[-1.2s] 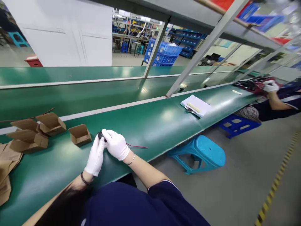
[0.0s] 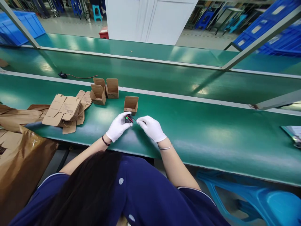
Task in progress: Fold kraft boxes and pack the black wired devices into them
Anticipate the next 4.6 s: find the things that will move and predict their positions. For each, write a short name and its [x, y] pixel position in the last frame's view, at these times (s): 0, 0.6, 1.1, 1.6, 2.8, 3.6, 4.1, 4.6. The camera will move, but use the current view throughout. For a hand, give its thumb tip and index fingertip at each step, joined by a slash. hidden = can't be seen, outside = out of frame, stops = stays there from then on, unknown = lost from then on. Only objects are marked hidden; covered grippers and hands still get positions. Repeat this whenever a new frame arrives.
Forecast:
black device with red wire: [129, 119] [132, 126] [127, 119] [128, 113] hidden hidden hidden hidden
open kraft box: [131, 105] [131, 105] [131, 105] [131, 105] hidden [126, 64] stops
kraft box blank: hidden hidden hidden hidden hidden [113, 106] [114, 114] [121, 117]
kraft box blank: hidden hidden hidden hidden hidden [108, 119] [96, 117] [99, 118]
left hand: [132, 124]/[130, 112] [133, 131]/[135, 120] [130, 123]/[128, 114] [132, 117]/[127, 108] [71, 97]/[56, 98] [106, 95]/[107, 94] [111, 103]/[114, 104] [109, 100]/[112, 106]
right hand: [138, 121]/[136, 123] [133, 119]/[133, 122] [129, 120]/[128, 116] [131, 112]/[129, 110] unknown

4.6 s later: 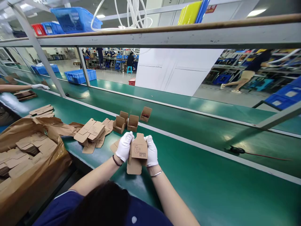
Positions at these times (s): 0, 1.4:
kraft box blank: [138, 151] [143, 144]
left hand: [132, 133]/[132, 139] [147, 150]/[139, 133]

